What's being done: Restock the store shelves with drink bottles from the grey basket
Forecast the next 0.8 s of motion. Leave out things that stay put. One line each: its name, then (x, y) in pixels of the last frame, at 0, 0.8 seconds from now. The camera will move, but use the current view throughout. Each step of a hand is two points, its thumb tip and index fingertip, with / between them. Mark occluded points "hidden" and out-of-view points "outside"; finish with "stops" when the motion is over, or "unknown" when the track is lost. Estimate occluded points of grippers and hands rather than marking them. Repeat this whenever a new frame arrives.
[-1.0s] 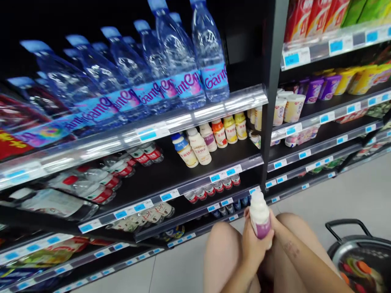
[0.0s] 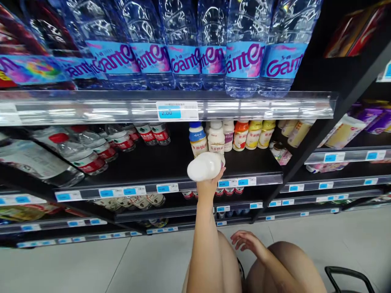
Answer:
white drink bottle with purple label: (207, 166) (219, 151)

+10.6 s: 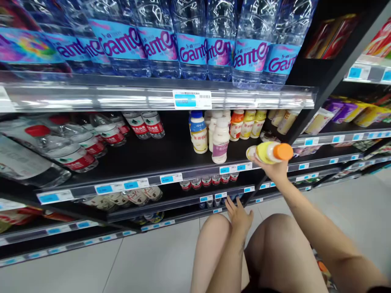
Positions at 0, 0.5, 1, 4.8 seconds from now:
yellow drink bottle with orange cap: (268, 152) (256, 130) (258, 130) (270, 144)
left hand: (251, 212)/(236, 198) (251, 211)/(240, 204) (254, 211)/(251, 211) (309, 255)/(297, 231)
right hand: (252, 158)/(264, 147) (249, 135)/(259, 127) (249, 143)/(256, 138) unknown

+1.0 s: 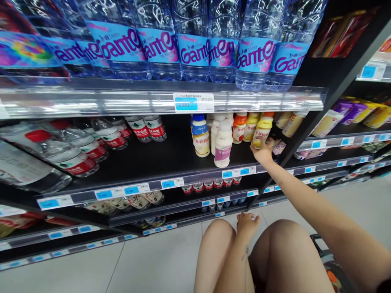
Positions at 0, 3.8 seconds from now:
yellow drink bottle with orange cap: (261, 132) (275, 146)
left hand: (258, 216)/(255, 217) (318, 266)/(305, 239)

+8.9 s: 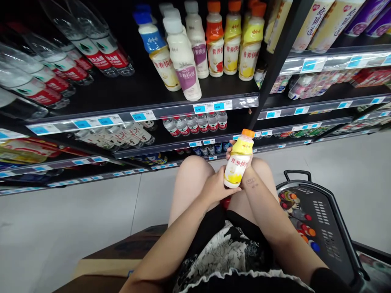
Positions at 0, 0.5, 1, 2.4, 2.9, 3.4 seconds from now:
yellow drink bottle with orange cap: (239, 160) (241, 156) (247, 156) (250, 161) (238, 150) (225, 154)
left hand: (240, 189)/(230, 171) (241, 185)/(231, 166) (233, 178)/(233, 158) (231, 176)/(234, 158) (237, 172)/(232, 159) (231, 168)/(227, 158)

